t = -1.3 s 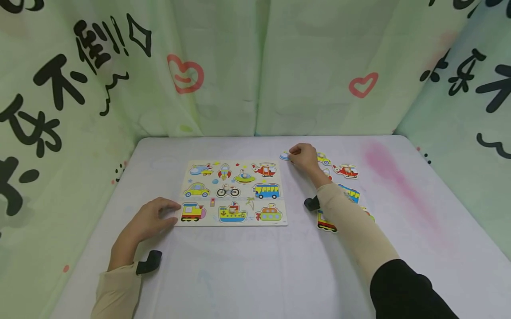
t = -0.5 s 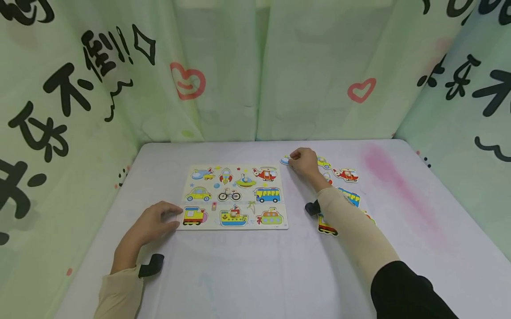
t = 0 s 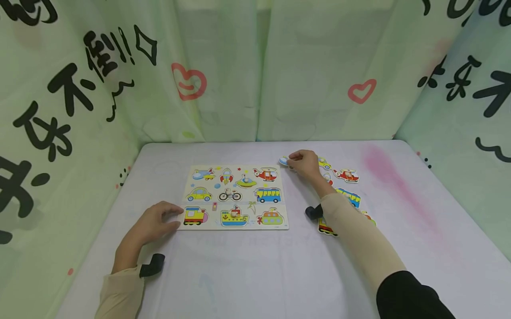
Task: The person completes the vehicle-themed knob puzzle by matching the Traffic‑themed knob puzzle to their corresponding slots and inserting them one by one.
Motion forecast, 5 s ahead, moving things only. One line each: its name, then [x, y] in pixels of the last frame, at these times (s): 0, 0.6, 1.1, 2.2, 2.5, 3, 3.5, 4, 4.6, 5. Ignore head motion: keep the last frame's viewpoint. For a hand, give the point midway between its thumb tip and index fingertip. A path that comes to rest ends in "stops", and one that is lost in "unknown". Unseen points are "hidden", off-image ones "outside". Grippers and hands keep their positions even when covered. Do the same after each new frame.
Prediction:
blue airplane puzzle piece: [287, 163] [278, 164] [265, 164] [230, 167] [219, 170] [209, 170] [204, 172] [201, 175] stops
right hand: [296, 160] [286, 161] [273, 161] [239, 164] [228, 167] [219, 167] [214, 169] stops

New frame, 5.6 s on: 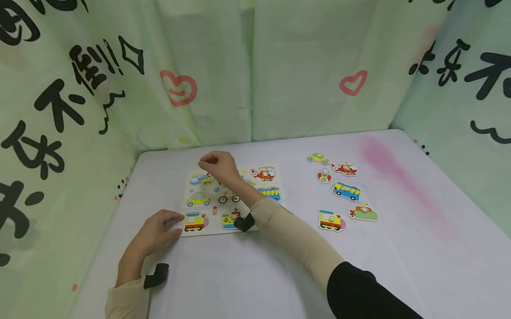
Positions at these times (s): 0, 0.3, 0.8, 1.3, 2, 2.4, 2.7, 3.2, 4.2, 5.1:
right hand: [208, 163] [211, 162] [219, 162] [223, 166] [236, 176] [253, 175] [264, 175] [279, 174] [310, 174] [327, 169]

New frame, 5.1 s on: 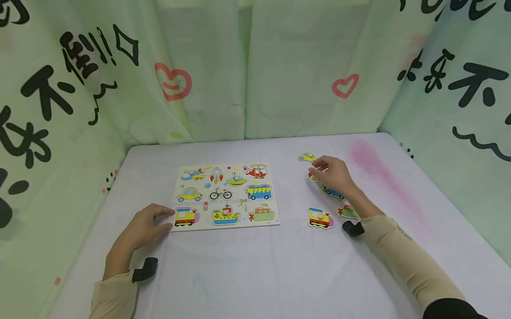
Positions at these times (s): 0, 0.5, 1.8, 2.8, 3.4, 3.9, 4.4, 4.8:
rocket puzzle piece: [313, 176] [314, 175] [313, 173] [295, 174] [283, 176] [271, 179] [257, 177] [247, 175]
right hand: [318, 168] [318, 170] [319, 170] [301, 172] [289, 174] [277, 176] [264, 176] [254, 173]

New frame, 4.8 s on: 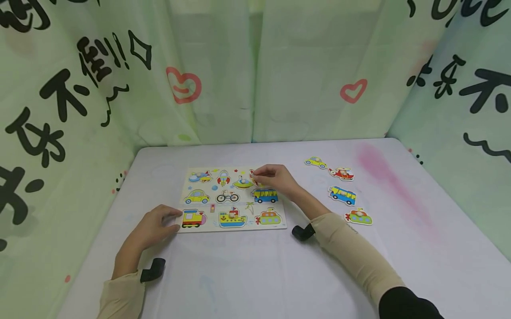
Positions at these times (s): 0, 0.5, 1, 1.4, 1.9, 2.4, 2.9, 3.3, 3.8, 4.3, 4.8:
rocket puzzle piece: [254, 178] [242, 177] [234, 176] [226, 177] stops
right hand: [261, 176] [249, 175] [241, 174] [234, 174] [230, 177] [228, 176] [228, 176] [228, 175] [233, 168] [246, 164] [261, 160]

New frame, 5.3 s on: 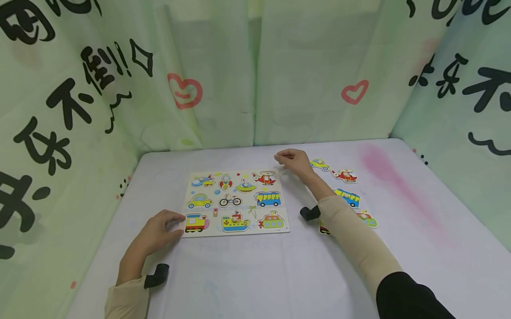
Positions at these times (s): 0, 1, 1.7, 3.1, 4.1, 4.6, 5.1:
yellow car puzzle piece: [319, 165] [319, 165] [318, 164] [316, 165] [306, 170] [298, 171] [288, 173]
right hand: [283, 157] [318, 153] [324, 156] [322, 160] [312, 165] [303, 167] [293, 169]

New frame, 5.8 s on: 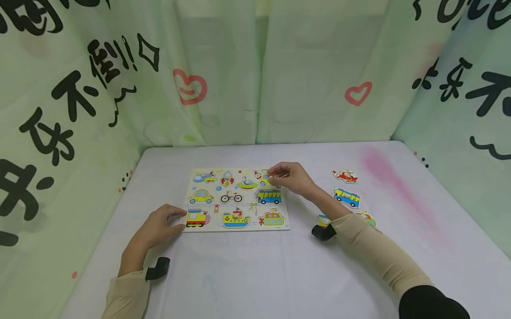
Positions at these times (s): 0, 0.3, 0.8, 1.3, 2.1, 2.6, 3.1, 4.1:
yellow car puzzle piece: [269, 178] [259, 183] [243, 187] [228, 189] [204, 194] [200, 197] stops
right hand: [275, 177] [265, 182] [251, 183] [235, 184] [213, 190] [208, 192] stops

